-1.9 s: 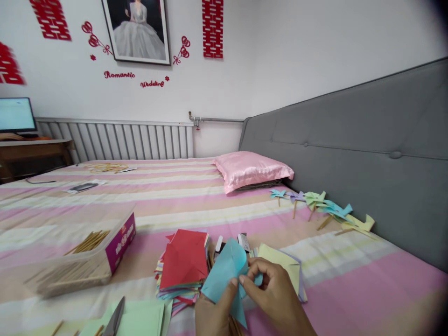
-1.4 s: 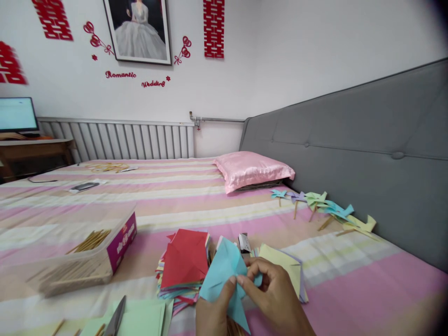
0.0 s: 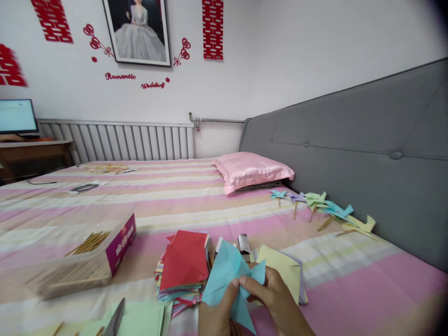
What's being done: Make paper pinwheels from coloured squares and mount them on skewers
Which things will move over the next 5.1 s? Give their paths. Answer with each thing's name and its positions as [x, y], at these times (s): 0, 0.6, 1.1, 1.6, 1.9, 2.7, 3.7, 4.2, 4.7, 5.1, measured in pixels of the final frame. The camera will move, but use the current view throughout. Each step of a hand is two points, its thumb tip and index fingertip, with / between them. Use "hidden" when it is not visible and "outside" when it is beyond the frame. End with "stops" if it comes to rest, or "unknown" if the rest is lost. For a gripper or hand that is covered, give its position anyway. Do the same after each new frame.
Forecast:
light blue paper pinwheel: [232, 281] [250, 292] [251, 302] [237, 291] [223, 283] [224, 281] [228, 277] [229, 276] [226, 277] [234, 279]
left hand: [238, 278]/[234, 269] [235, 272]/[243, 281] [258, 305]/[257, 298] [239, 282]/[238, 280] [224, 272]/[220, 268] [229, 273]/[225, 273] [238, 276]/[235, 275] [237, 276]/[238, 277] [231, 272]/[229, 263] [240, 277]/[239, 271]
right hand: [239, 276]/[238, 275] [258, 280]/[262, 277] [257, 303]/[257, 292] [255, 274]/[250, 256] [255, 297]/[249, 290] [237, 304]/[233, 307] [237, 274]/[243, 286] [237, 277]/[242, 288] [241, 275]/[250, 248] [241, 274]/[244, 253]

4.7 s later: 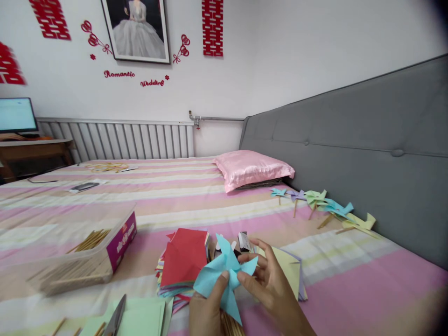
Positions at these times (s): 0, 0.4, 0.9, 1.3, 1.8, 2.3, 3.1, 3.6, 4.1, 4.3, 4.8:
light blue paper pinwheel: [226, 273] [234, 276] [254, 293] [253, 299] [236, 286] [222, 280] [224, 273] [228, 269] [229, 268] [229, 268] [206, 265]
left hand: [231, 268]/[229, 260] [240, 273]/[239, 268] [246, 281]/[246, 285] [254, 297]/[252, 305] [235, 278]/[233, 289] [223, 270]/[220, 278] [227, 270]/[228, 272] [236, 274]/[237, 271] [238, 274]/[239, 268] [238, 276]/[238, 271] [209, 265]/[206, 264]
right hand: [240, 271]/[249, 245] [240, 270]/[244, 250] [259, 285]/[252, 258] [257, 301]/[247, 265] [255, 271]/[253, 245] [243, 317]/[221, 307] [232, 278]/[235, 289] [238, 269]/[240, 283] [238, 271]/[239, 286] [235, 274]/[237, 287] [271, 251]/[270, 251]

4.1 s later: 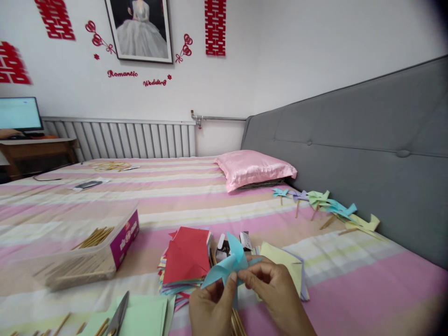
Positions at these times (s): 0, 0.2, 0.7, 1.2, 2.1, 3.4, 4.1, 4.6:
light blue paper pinwheel: [232, 266] [231, 266] [209, 263] [221, 266] [231, 271] [216, 266] [219, 267] [227, 266]
small metal pin: hidden hidden hidden hidden hidden hidden [258, 249] [232, 278]
left hand: [240, 273]/[241, 267] [241, 274]/[240, 269] [212, 263]/[209, 262] [223, 266]/[221, 270] [234, 270]/[234, 270] [220, 264]/[218, 269] [223, 266]/[223, 266] [235, 271]/[234, 276]
right hand: [240, 269]/[242, 284] [237, 272]/[239, 286] [273, 250]/[273, 251] [238, 283]/[227, 268] [241, 273]/[232, 270] [249, 290]/[240, 293] [259, 252]/[258, 254] [239, 279]/[232, 283]

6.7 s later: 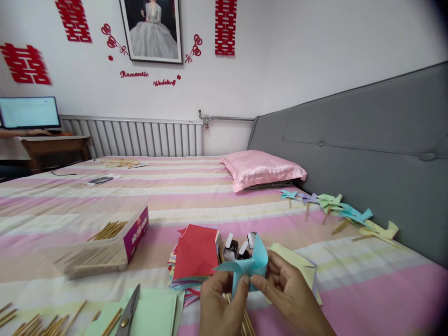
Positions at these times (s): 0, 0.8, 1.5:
left hand: [249, 273]/[255, 277] [250, 276]/[251, 289] [254, 279]/[254, 290]
right hand: [253, 272]/[250, 256] [251, 274]/[245, 271] [254, 275]/[251, 278]

